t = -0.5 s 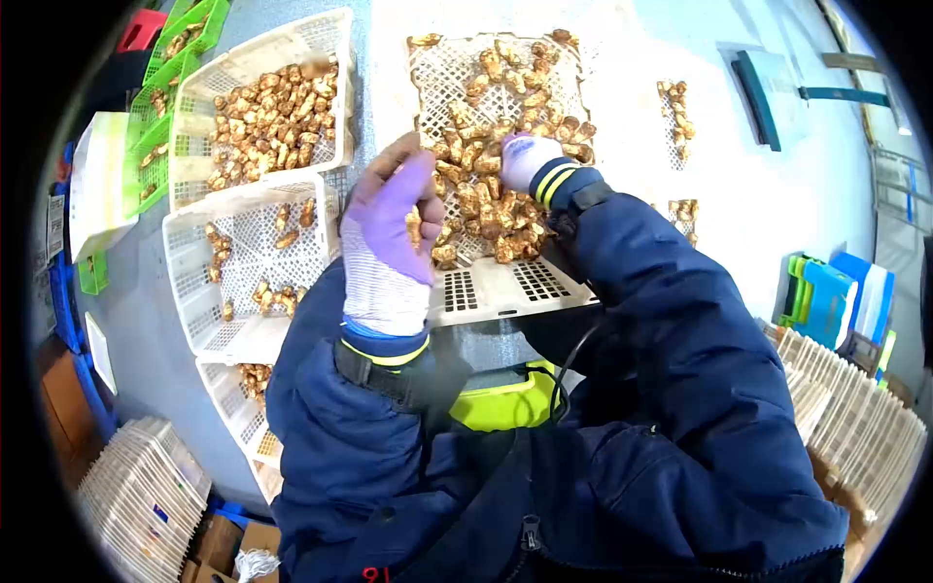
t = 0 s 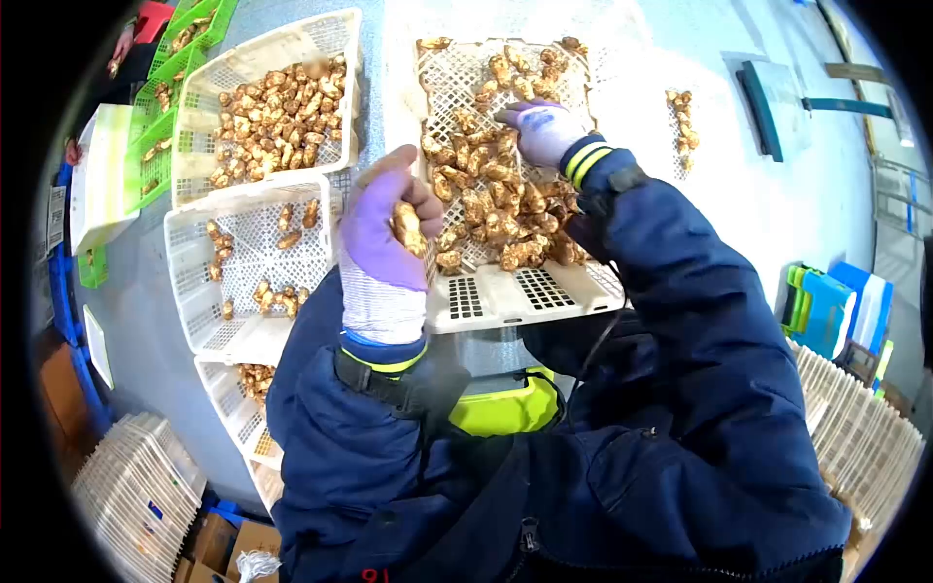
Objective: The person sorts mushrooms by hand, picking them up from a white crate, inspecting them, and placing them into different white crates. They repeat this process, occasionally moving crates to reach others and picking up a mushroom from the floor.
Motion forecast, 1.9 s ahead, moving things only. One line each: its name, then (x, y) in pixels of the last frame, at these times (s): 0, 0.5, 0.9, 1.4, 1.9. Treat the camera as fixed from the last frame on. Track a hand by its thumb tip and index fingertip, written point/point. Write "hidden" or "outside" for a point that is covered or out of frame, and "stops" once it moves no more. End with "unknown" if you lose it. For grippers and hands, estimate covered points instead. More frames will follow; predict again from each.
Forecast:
handful of brown mushrooms: (410, 229) (458, 221) (435, 220) (466, 202) (472, 199)
brown mushroom: (507, 137) (466, 152) (475, 166) (485, 185) (495, 179)
left hand: (409, 193)/(411, 154) (432, 164)/(460, 156) (436, 182)/(442, 169) (404, 161)/(463, 140) (423, 155)/(476, 140)
right hand: (525, 136)/(506, 118) (487, 143)/(485, 125) (512, 183)/(526, 179) (534, 96)/(528, 83) (553, 116)/(540, 106)

